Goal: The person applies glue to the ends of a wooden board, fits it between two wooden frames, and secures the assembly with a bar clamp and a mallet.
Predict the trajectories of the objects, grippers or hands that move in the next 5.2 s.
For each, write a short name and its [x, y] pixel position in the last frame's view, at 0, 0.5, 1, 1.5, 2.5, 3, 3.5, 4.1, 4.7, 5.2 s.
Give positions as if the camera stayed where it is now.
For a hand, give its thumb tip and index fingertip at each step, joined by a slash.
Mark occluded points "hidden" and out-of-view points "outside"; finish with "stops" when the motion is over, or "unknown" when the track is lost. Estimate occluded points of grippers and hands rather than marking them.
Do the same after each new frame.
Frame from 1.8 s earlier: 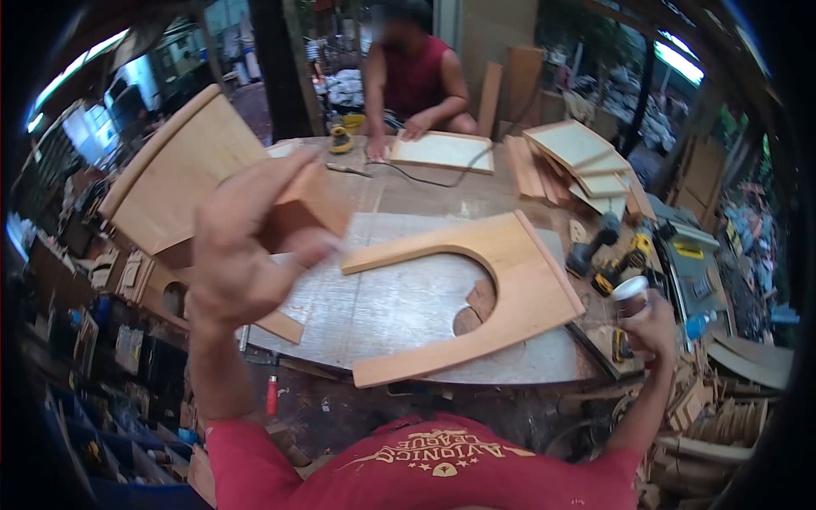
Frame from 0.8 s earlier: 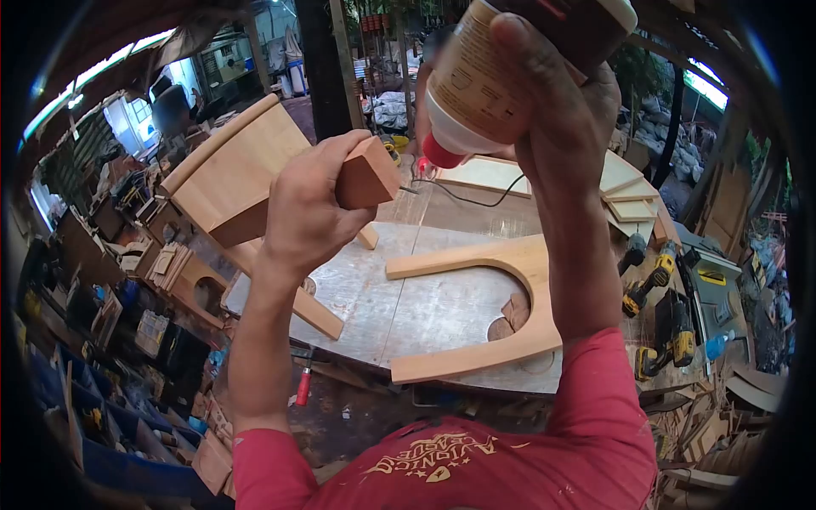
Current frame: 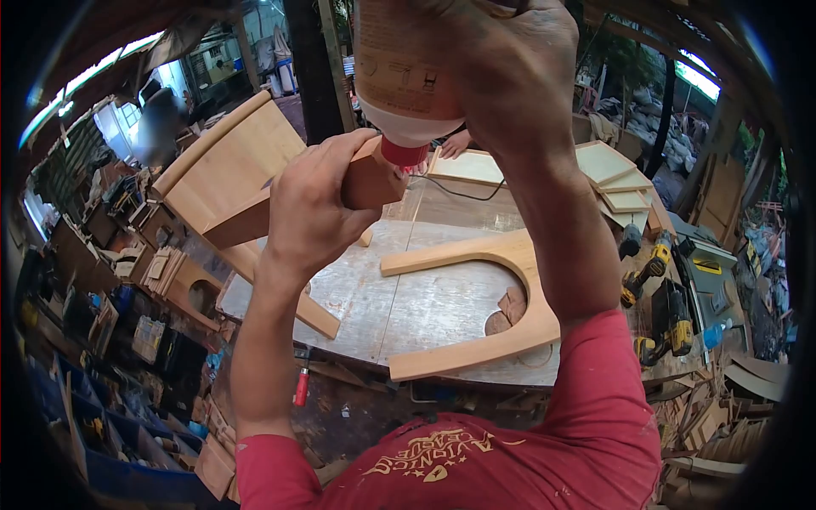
glue bottle with red cap: [414, 64] [395, 53] [395, 46] [428, 50] [517, 68] [534, 87] [643, 160] [643, 314] stops
reddish wooden board: [300, 204] [299, 205] [303, 201] [302, 203] [300, 197] [295, 200] [354, 185] [364, 189] [376, 194] [389, 201]
arched wooden frame: [535, 283] [535, 283] [535, 283] [535, 283] [535, 283] [535, 283] [535, 283] [535, 283] [535, 283] [575, 268]
left hand: [372, 193]/[374, 134] [363, 189]/[366, 145] [366, 189]/[366, 141] [368, 189]/[372, 140] [371, 190]/[369, 130] [369, 192]/[373, 132] [374, 194]/[379, 138] [367, 196]/[380, 147] [379, 202]/[394, 155] [389, 216]/[405, 156]
right hand: outside outside outside [468, 2]/outside [497, 70]/[552, 14] [492, 64]/[560, 26] [667, 128]/[675, 103] [625, 324]/[626, 319] [610, 327]/[610, 323] [556, 319]/[549, 311]

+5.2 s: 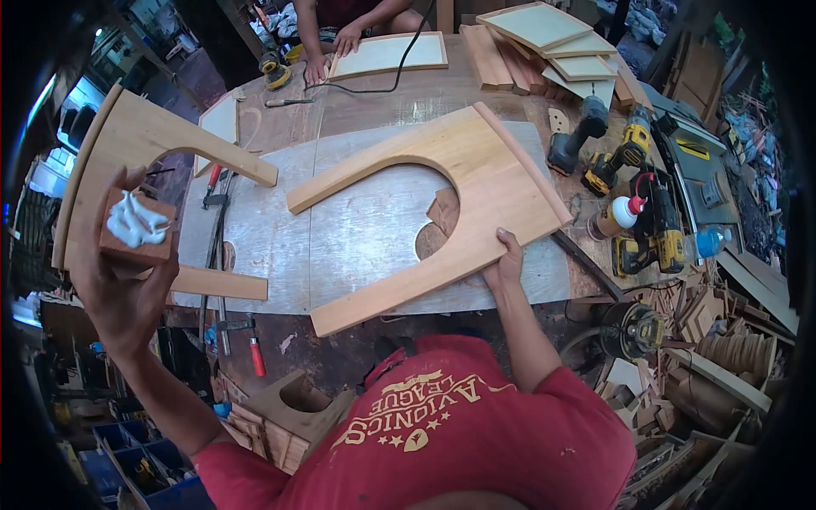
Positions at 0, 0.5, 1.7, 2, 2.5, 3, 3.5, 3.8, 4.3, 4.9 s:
reddish wooden board: [136, 232] [162, 201] [238, 233] [235, 233] [243, 236] [242, 234] [261, 232] [255, 231] [259, 233] [294, 242]
arched wooden frame: [485, 191] [553, 180] [440, 91] [415, 79] [375, 103] [380, 138] [433, 116] [352, 131] [374, 183] [477, 148]
left hand: [158, 237]/[123, 172] [160, 232]/[120, 183] [308, 250]/[304, 195] [338, 276]/[316, 193] [372, 282]/[352, 197] [378, 275]/[346, 212] [404, 266]/[376, 202] [393, 263]/[367, 197] [399, 276]/[373, 210] [464, 293]/[451, 226]
right hand: [499, 231]/[491, 218] [565, 237]/[565, 217] [394, 190]/[428, 118] [441, 173]/[461, 28] [377, 106]/outside [219, 109]/[296, 29] [380, 17]/outside [127, 127]/[236, 28] [144, 195]/[210, 62] [592, 222]/[655, 88]

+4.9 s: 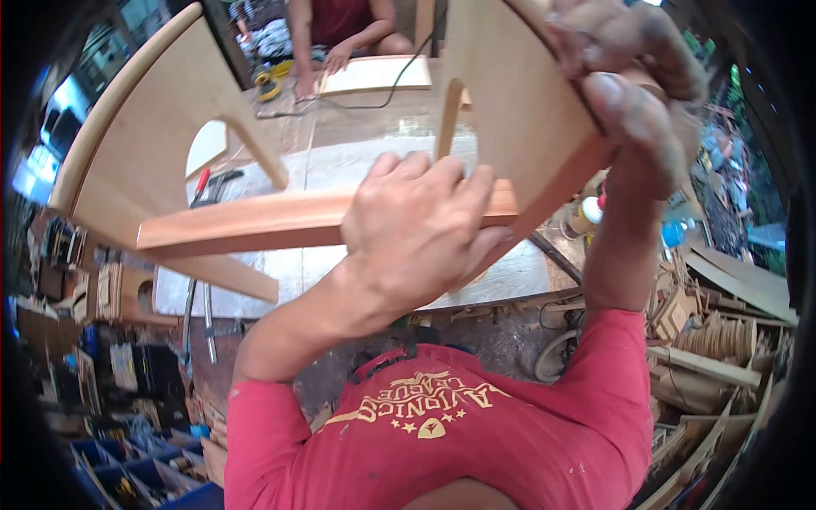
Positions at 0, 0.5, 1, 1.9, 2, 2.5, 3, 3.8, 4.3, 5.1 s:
left hand: [490, 238]/[483, 180] [489, 237]/[480, 182] [471, 234]/[490, 175] [484, 237]/[493, 178] [488, 233]/[490, 179] [488, 231]/[489, 184] [478, 236]/[491, 170] [449, 309]/[445, 284] [476, 260]/[470, 218] [505, 241]/[488, 203]
right hand: [591, 105]/[604, 73] [583, 181]/[603, 97] [468, 228]/[505, 191] [479, 216]/[507, 188] [480, 216]/[507, 190] [481, 215]/[512, 190] [471, 224]/[507, 192] [469, 221]/[505, 198] [477, 224]/[510, 204] [485, 220]/[509, 205]

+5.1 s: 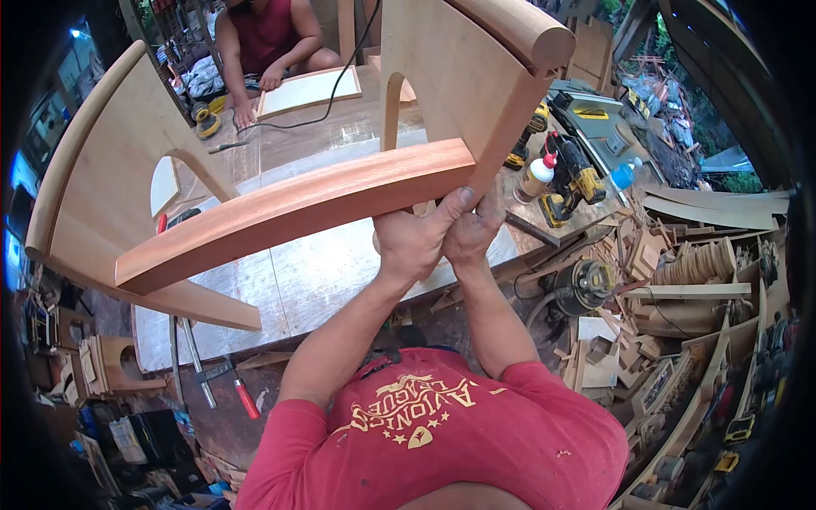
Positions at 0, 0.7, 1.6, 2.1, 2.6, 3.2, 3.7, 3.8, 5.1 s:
left hand: [470, 193]/[446, 166] [471, 194]/[458, 170] [474, 195]/[460, 168] [470, 191]/[460, 168] [474, 193]/[464, 170] [468, 202]/[452, 171] stops
right hand: [447, 182]/[465, 165] [448, 185]/[462, 169] [450, 186]/[461, 173] [454, 184]/[462, 170] [448, 186]/[462, 167] [448, 187]/[459, 170] [448, 186]/[460, 170] [448, 186]/[460, 170] [438, 208]/[457, 187]

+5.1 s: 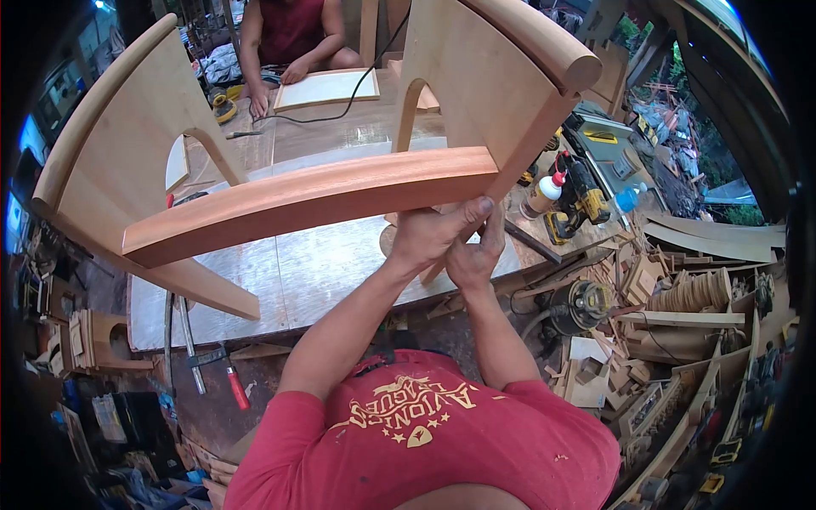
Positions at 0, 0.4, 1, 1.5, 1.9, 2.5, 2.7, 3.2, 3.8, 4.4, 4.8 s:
arched wooden frame: [482, 105] [485, 103] [482, 98] [481, 99] [453, 86] [451, 84] [474, 79] [464, 108] [476, 110] [495, 109] [483, 90]
bar clamp with red handle: [168, 309] [168, 309] [168, 309] [168, 309] [168, 309] [165, 296] [172, 286] [139, 310] hidden [28, 228] [391, 485]
left hand: [485, 206]/[474, 179] [486, 205]/[475, 177] [465, 223]/[458, 179] [435, 237]/[430, 202] [276, 313]/[273, 291] [174, 312]/[164, 312] [176, 298]/[170, 304] [141, 311]/[140, 314] [72, 420]/[65, 415] unknown
right hand: [453, 213]/[474, 194] [470, 228]/[502, 180] [475, 216]/[514, 170] [476, 198]/[516, 172] [476, 196]/[514, 172] [480, 195]/[518, 171] [488, 196]/[526, 175] [474, 200]/[517, 170] [476, 199]/[520, 170] [485, 204]/[528, 178] [481, 204]/[522, 174]

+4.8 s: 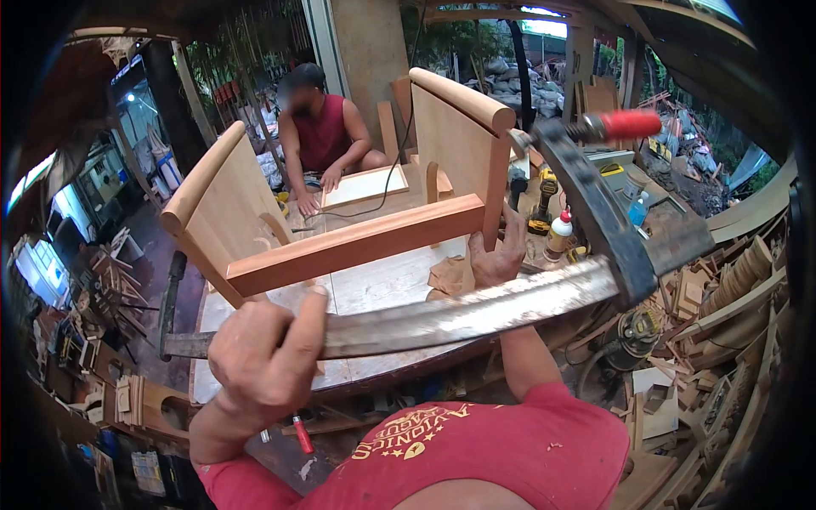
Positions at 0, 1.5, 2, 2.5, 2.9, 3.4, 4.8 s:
arched wooden frame: [459, 156] [474, 165] stops
bar clamp with red handle: [408, 325] [426, 368] [393, 411] [363, 378] [357, 383] [341, 399] [369, 366]
left hand: [301, 332]/[316, 287] [366, 394]/[366, 377] [352, 431]/[343, 423] [351, 402]/[342, 405] [359, 402]/[356, 421] [334, 402]/[352, 407] [356, 376]/[373, 371]

